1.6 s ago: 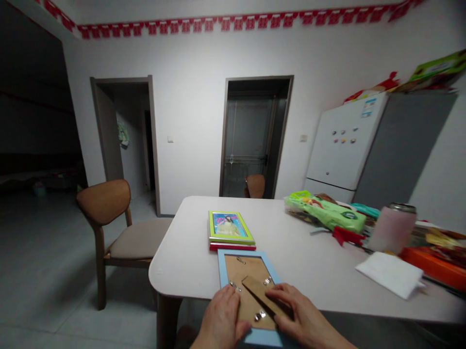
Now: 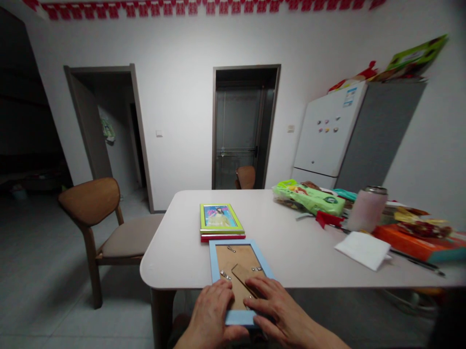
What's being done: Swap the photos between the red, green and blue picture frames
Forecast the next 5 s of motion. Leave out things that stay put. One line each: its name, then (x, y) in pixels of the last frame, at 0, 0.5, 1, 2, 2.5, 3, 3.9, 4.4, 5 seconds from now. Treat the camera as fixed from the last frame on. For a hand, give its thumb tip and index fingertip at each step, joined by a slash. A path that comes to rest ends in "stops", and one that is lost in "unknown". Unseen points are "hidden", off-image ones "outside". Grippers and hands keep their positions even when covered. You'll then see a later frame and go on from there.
light blue picture frame: (241, 276) (240, 280) (236, 280) (263, 259) (295, 247) (292, 247) stops
brown backing board with stand: (241, 275) (240, 277) (238, 280) (259, 256) hidden hidden hidden hidden hidden
green picture frame: (221, 218) (221, 218) (221, 218) (221, 218) (221, 218) (221, 218) (216, 233) (244, 263) (235, 281)
brown backing board with stand: hidden hidden hidden hidden hidden hidden hidden (244, 261) (235, 277)
photo of woman in gown with cream paper backing: (220, 216) (220, 216) (220, 216) (220, 216) (220, 216) (220, 216) (218, 232) hidden hidden
left hand: (249, 341)/(235, 300) (251, 342)/(237, 302) (249, 344)/(235, 304) (270, 300)/(269, 282) (279, 269)/(267, 244) (285, 274)/(279, 262) (212, 241)/(213, 238) (258, 305)/(260, 270) (258, 313)/(268, 297)
right hand: (259, 323)/(244, 307) (229, 281)/(227, 285) (231, 256)/(230, 259) (279, 266)/(267, 271) (311, 248)/(310, 241) (311, 245)/(306, 242) (225, 261)/(221, 250) (267, 244)/(251, 239) (257, 273)/(249, 257)

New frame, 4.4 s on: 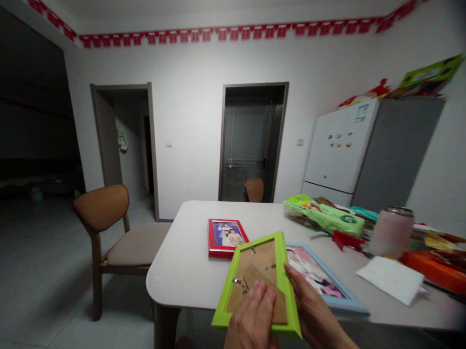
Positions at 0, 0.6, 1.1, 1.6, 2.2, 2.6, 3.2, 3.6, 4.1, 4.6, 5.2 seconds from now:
green picture frame: (258, 284) (247, 303) (245, 303) (243, 304) (243, 304) (243, 304) (243, 304) (243, 304) (245, 303) (251, 303) (249, 302)
brown backing board with stand: (258, 281) (246, 299) (244, 301) (240, 300) (240, 300) (240, 300) (240, 300) (237, 288) (181, 283) (183, 288) (177, 285)
photo of woman in gown with cream paper backing: hidden hidden hidden hidden hidden hidden hidden hidden (244, 301) (250, 301) (215, 291)
left hand: (274, 334)/(276, 294) (273, 343)/(283, 325) (223, 302)/(218, 277) (218, 303)/(216, 279) (215, 304)/(215, 277) (215, 302)/(214, 276) (215, 304)/(215, 277) (219, 280)/(215, 265) (170, 272)/(173, 273) (198, 285)/(196, 267) (208, 289)/(205, 263)
right hand: (283, 265)/(264, 258) (271, 296)/(261, 277) (260, 287)/(253, 286) (238, 271)/(234, 273) (232, 268)/(227, 266) (222, 294)/(222, 290) (248, 315)/(241, 296) (242, 291)/(236, 282) (266, 291)/(264, 277) (273, 288)/(267, 269) (268, 282)/(268, 265)

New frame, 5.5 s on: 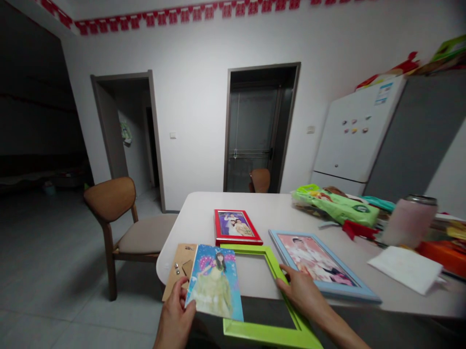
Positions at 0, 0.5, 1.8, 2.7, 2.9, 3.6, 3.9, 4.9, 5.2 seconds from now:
brown backing board with stand: (183, 271) (183, 271) (183, 271) (183, 271) (189, 271) (240, 280) (256, 287) stops
photo of woman in gown with cream paper backing: (216, 282) (216, 282) (263, 288) (254, 286) (251, 286) (259, 261) hidden hidden hidden
left hand: (192, 297)/(189, 279) (195, 304)/(193, 282) (235, 305)/(229, 272) (255, 348)/(249, 299) (203, 314)/(206, 275) (228, 316)/(226, 280) (251, 327)/(243, 289) (260, 347)/(247, 298) (257, 347)/(245, 298)
right hand: (280, 277)/(277, 265) (271, 274)/(269, 264) (273, 262)/(261, 253) (265, 265)/(265, 264) (237, 270)/(233, 260) (265, 306)/(251, 287) (280, 310)/(268, 293) (273, 285)/(266, 281) (269, 329)/(255, 318)

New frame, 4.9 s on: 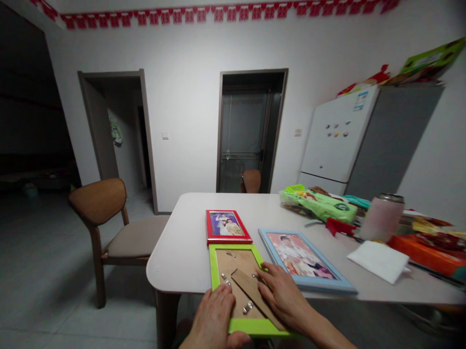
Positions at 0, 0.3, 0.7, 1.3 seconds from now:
right hand: (260, 282)/(255, 278) (255, 325)/(243, 315) (248, 303)/(236, 294) (228, 275)/(226, 279)

